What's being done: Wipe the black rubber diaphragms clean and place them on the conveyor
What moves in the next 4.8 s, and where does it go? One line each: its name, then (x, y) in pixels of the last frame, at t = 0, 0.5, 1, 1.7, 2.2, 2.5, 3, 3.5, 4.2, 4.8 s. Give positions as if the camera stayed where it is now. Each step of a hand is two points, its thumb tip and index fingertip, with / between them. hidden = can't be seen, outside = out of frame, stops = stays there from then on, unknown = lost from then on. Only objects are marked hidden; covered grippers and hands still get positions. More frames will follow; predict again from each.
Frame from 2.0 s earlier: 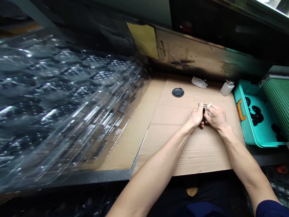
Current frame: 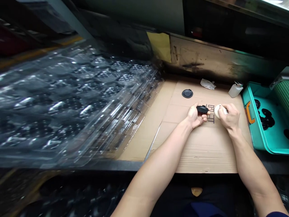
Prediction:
round cream sponge pad: (217, 111) (217, 111) (220, 112) (206, 107) (206, 110) (213, 108) (210, 113) (220, 106) (218, 106) (209, 109)
small white cloth: (224, 109) (228, 108) (232, 111) (238, 116) stops
left hand: (198, 103)/(210, 109) (196, 104)/(209, 107) (198, 100)/(208, 99) (202, 103)/(209, 100) (203, 104)/(210, 104) (199, 101)/(204, 99) (201, 102)/(206, 101) (199, 100)/(209, 102) (197, 98)/(209, 105) (201, 101)/(213, 102)
right hand: (221, 108)/(220, 108) (226, 106)/(225, 107) (225, 108)/(226, 103) (204, 115)/(202, 108) (205, 115)/(203, 108) (210, 113)/(211, 104) (208, 119)/(204, 114) (216, 109)/(217, 102) (214, 109)/(215, 103) (205, 113)/(205, 107)

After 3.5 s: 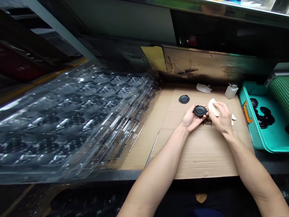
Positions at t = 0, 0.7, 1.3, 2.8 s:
round cream sponge pad: (213, 107) (211, 108) (204, 111) hidden
left hand: (195, 103)/(205, 105) (192, 101)/(205, 107) (197, 104)/(209, 104) (211, 112)/(196, 95)
right hand: (211, 111)/(212, 104) (209, 111)/(210, 105) (201, 116)/(201, 110) (207, 117)/(207, 114)

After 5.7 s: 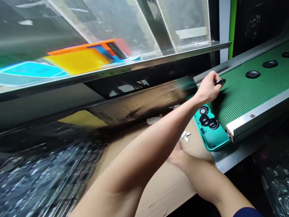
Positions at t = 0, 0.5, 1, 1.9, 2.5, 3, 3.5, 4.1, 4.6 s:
black rubber diaphragm: (220, 82) (146, 148) (148, 143) (150, 145) (151, 147) (151, 144) (154, 145) (152, 149) (151, 147)
round cream sponge pad: hidden (161, 144) (145, 149) (151, 138) (151, 141) (154, 146) stops
left hand: (223, 85)/(217, 82) (137, 142)/(146, 139) (145, 141)/(152, 136) (146, 140)/(151, 138) (146, 140)/(154, 134) (144, 140)/(152, 135) (147, 140)/(155, 138) stops

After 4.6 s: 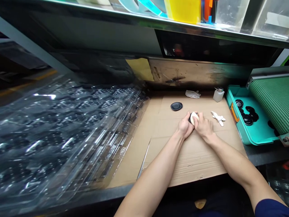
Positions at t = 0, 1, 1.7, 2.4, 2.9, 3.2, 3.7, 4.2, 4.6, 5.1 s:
black rubber diaphragm: (191, 118) (183, 115) (190, 118) (195, 124) (195, 124) (196, 123) (196, 125) stops
round cream sponge pad: (194, 118) (198, 120) (202, 125) stops
small white cloth: (219, 118) (219, 118) (201, 115) (196, 116) (200, 119) hidden hidden hidden hidden hidden
left hand: (189, 112)/(196, 112) (176, 110)/(190, 110) (183, 107)/(193, 110) (194, 112)/(198, 124) (196, 113)/(199, 124) stops
right hand: (196, 116)/(200, 115) (200, 116)/(203, 118) (203, 116)/(201, 116) (197, 119)/(197, 118) (198, 119)/(198, 121) stops

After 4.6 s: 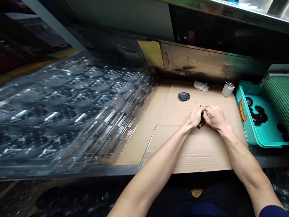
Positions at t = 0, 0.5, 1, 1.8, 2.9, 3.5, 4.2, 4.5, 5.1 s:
black rubber diaphragm: (202, 118) (202, 118) (197, 111) (196, 109) (201, 115) (203, 118) (204, 120) (196, 109) (197, 106)
small white cloth: hidden hidden (214, 106) (214, 105) (212, 110) (208, 112) (208, 113) (213, 107) (212, 107)
left hand: (203, 106)/(205, 117) (203, 107)/(205, 118) (195, 105)/(204, 108) (190, 104)/(202, 106) (196, 101)/(207, 113) (201, 102)/(207, 117) (204, 105)/(208, 119) (193, 100)/(203, 103) (191, 100)/(199, 99)
right hand: (205, 111)/(204, 113) (205, 112)/(205, 113) (214, 106)/(213, 107) (213, 104)/(213, 106) (208, 109)/(208, 110) (206, 113)/(206, 115) (206, 113)/(205, 115) (210, 107)/(209, 108) (210, 105)/(209, 106)

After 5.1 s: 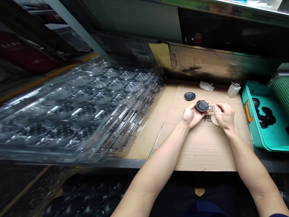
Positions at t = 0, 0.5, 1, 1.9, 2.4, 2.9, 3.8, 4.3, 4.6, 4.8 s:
black rubber diaphragm: (202, 106) (200, 103) (197, 102) (206, 110) (203, 108) (206, 111) (196, 109) (194, 108) (195, 107) (197, 106)
round cream sponge pad: (215, 121) (215, 121) (213, 114) (217, 102) (207, 114) (212, 114) (208, 116) (205, 118) stops
small white cloth: (217, 107) (224, 108) (227, 112) (232, 119) stops
left hand: (197, 101)/(205, 99) (193, 97)/(201, 99) (190, 98)/(197, 97) (202, 105)/(207, 104) (200, 104)/(206, 102) (204, 105)/(210, 106) (189, 102)/(201, 103) (185, 103)/(199, 102) (188, 102)/(200, 100) (193, 99)/(201, 97)
right hand: (215, 106)/(214, 107) (222, 108)/(220, 109) (212, 118)/(211, 112) (213, 106)/(215, 100) (208, 110)/(208, 109) (211, 112)/(209, 112) (209, 112)/(209, 111) (207, 114)/(206, 115) stops

